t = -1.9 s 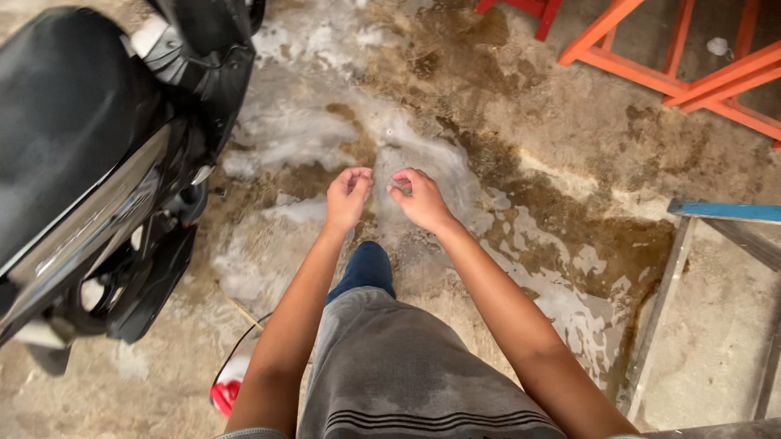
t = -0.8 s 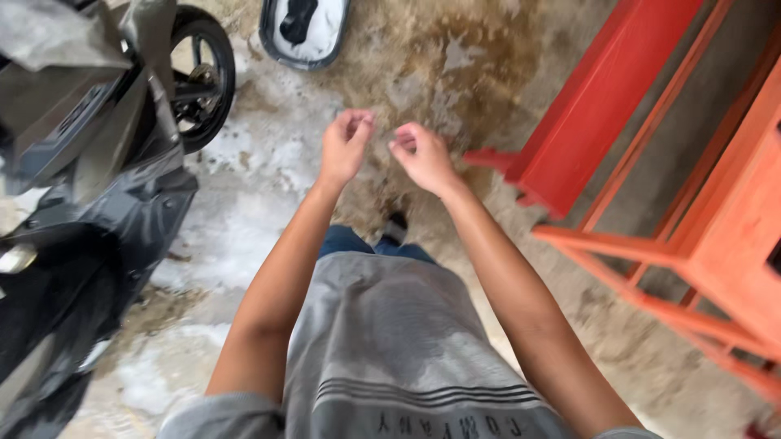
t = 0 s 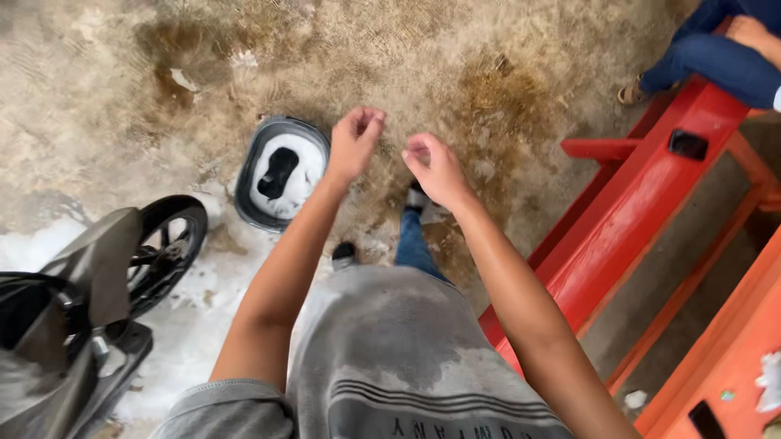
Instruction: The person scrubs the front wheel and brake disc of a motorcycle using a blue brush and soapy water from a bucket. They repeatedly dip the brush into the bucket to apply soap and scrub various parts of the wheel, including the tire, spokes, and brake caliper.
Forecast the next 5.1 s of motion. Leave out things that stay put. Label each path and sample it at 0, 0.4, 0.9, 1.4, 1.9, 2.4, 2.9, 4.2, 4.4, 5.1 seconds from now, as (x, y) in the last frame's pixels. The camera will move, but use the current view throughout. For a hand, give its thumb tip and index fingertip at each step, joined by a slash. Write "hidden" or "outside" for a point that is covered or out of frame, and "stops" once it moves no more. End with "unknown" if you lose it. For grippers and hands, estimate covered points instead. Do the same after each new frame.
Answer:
blue-handled paintbrush: hidden outside outside outside (283, 57) (336, 115) (343, 172) (313, 198) (314, 189) (279, 225)
dark grey plastic basin: (282, 174) (282, 174) (282, 174) (282, 174) (282, 174) (282, 174) (332, 173) (310, 196) (314, 192) (298, 226)
left hand: (380, 116)/(380, 119) (340, 21)/(341, 26) (319, 22)/(320, 26) (304, 66)/(305, 68) (290, 93)/(286, 95) (317, 172)/(318, 180) (332, 192)/(333, 207) (319, 203)/(321, 216) (318, 207)/(317, 217) (304, 253)/(310, 272)
right hand: (404, 152)/(409, 141) (371, 21)/(370, 12) (332, 18)/(329, 11) (307, 67)/(304, 46) (304, 90)/(292, 73) (329, 163)/(313, 166) (336, 183)/(329, 184) (310, 188)/(300, 189) (313, 180)/(303, 181) (281, 227)/(279, 232)

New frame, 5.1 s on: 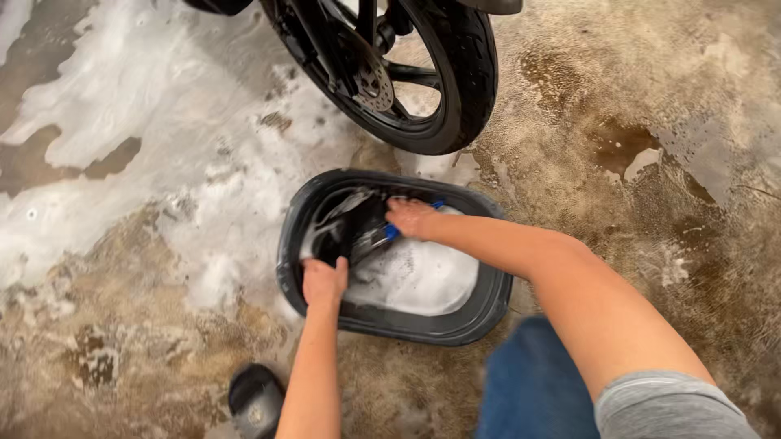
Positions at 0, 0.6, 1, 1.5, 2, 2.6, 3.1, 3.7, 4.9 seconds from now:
blue-handled paintbrush: (393, 230) (408, 245) (417, 243) (400, 225) (404, 207) (390, 244) (405, 214) (414, 133) (428, 131)
dark grey plastic basin: (394, 257) (378, 232) (404, 236) (407, 235) (395, 217) stops
black mesh sponge: (354, 226) (354, 226) (354, 226) (403, 187) (399, 186) (393, 186) (430, 252) stops
left hand: (346, 255)/(310, 257) (362, 209)/(337, 205) (370, 223)/(384, 198) (382, 228)/(372, 205) (377, 188)/(375, 168) (384, 206)/(399, 194) (388, 179)/(393, 161) (398, 152)/(404, 138) (369, 150)/(368, 124)
right hand: (402, 224)/(395, 218) (411, 254)/(418, 238) (427, 251)/(427, 233) (409, 229)/(412, 221) (411, 211)/(415, 204) (391, 249)/(404, 239) (398, 230)/(411, 224) (410, 152)/(418, 151) (415, 150)/(429, 139)

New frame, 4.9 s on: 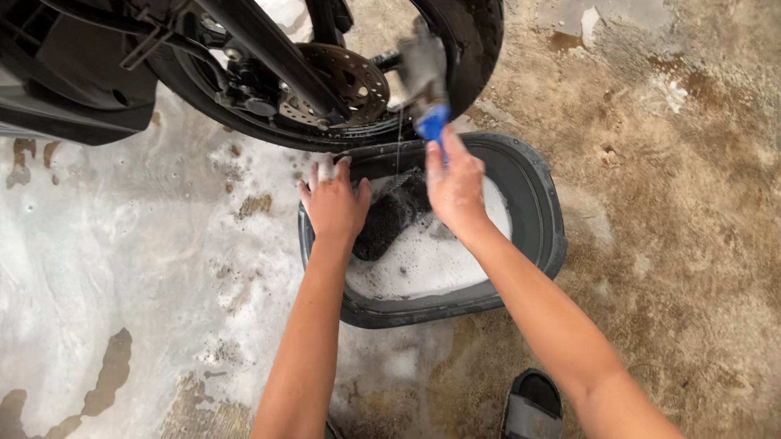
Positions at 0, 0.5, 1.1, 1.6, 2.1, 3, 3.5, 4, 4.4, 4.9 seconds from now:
blue-handled paintbrush: (431, 116) (441, 230) (463, 175) (508, 195) (542, 187) (555, 143) (406, 84) (437, 47) (409, 49) (433, 84)
dark grey plastic basin: (432, 229) (453, 227) (500, 198) (507, 204) stops
left hand: (363, 182)/(342, 156) (386, 194)/(360, 153) (450, 246)/(400, 212) (512, 208)/(504, 183) (534, 223)/(511, 181) (499, 181)/(490, 163) (416, 144)/(409, 125) (401, 92)/(403, 96) (394, 124)/(389, 124) (396, 146)/(393, 142)
right hand: (434, 145)/(436, 124) (442, 241)/(452, 226) (483, 173)/(477, 161) (518, 213)/(532, 200) (533, 182)/(543, 183) (566, 163)/(578, 163) (428, 135)/(440, 130) (424, 106)/(430, 109) (422, 76)/(428, 84) (438, 129)/(443, 130)

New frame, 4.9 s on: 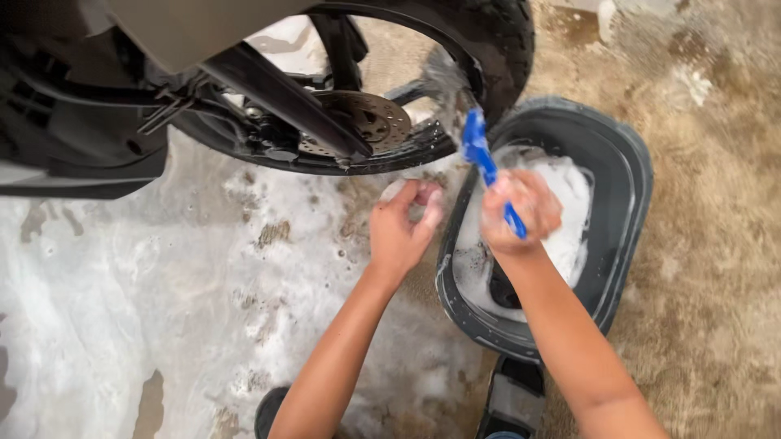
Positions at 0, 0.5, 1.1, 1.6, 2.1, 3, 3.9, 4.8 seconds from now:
blue-handled paintbrush: (475, 139) (463, 170) (443, 157) (428, 167) (458, 172) (417, 160) (414, 199) (410, 211)
left hand: (433, 202)/(428, 195) (420, 208)/(415, 206) (417, 214)/(415, 210) (421, 219)/(417, 214) (424, 218)/(419, 212) (405, 221)/(401, 216) (408, 225)/(403, 220) (323, 248)/(315, 231)
right hand: (483, 186)/(491, 191) (489, 209)/(500, 216) (471, 203)/(500, 214) (458, 198)/(466, 201) (477, 197)/(482, 205) (433, 209)/(435, 208) (430, 206)/(434, 211) (395, 237)/(396, 230)

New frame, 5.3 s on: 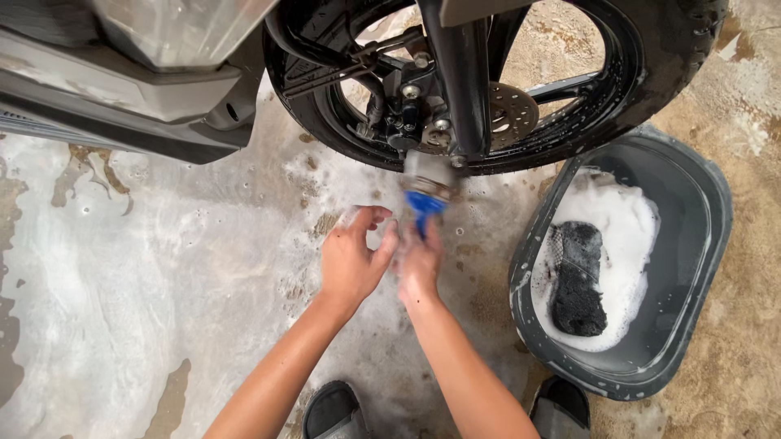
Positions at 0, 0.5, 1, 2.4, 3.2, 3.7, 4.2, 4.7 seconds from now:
blue-handled paintbrush: (426, 200) (386, 194) (371, 156) (382, 190) (414, 199) (479, 204) (423, 188) (531, 170)
left hand: (394, 226)/(384, 213) (392, 230)/(382, 220) (375, 221)/(368, 213) (385, 231)/(373, 224) (389, 238)/(378, 232) (403, 242)/(392, 231) (453, 248)/(441, 221) (546, 205)/(534, 183)
right hand: (405, 224)/(408, 208) (384, 227)/(388, 203) (380, 222)/(391, 180) (386, 227)/(392, 189) (412, 233)/(416, 201) (476, 227)/(491, 206) (419, 227)/(439, 198) (512, 222)/(541, 186)

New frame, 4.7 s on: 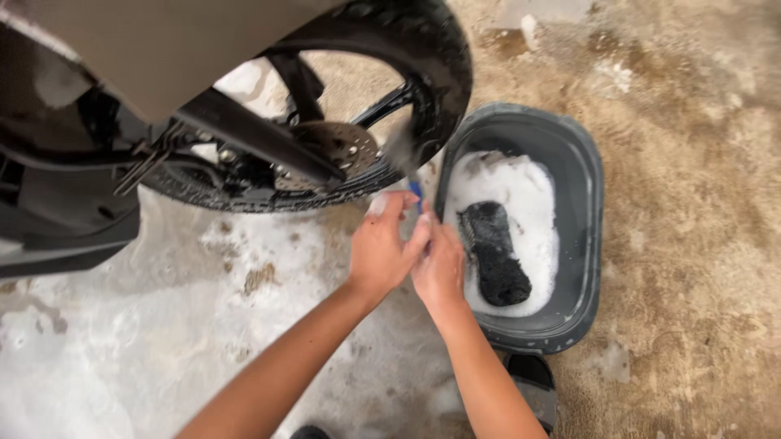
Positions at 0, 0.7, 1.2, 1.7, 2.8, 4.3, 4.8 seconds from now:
blue-handled paintbrush: (414, 185) (422, 134) (482, 169) (430, 137) (335, 123) (344, 117) (332, 131)
left hand: (427, 216)/(413, 199) (425, 183)/(423, 174) (416, 180)/(410, 172) (417, 182)/(411, 176) (366, 174)/(331, 126) (356, 178)/(339, 160) (357, 181)/(339, 160)
right hand: (415, 236)/(426, 198) (456, 202)/(457, 166) (487, 200)/(494, 167) (452, 198)/(454, 165) (358, 176)/(350, 145) (368, 168)/(364, 147) (359, 165)/(359, 143)

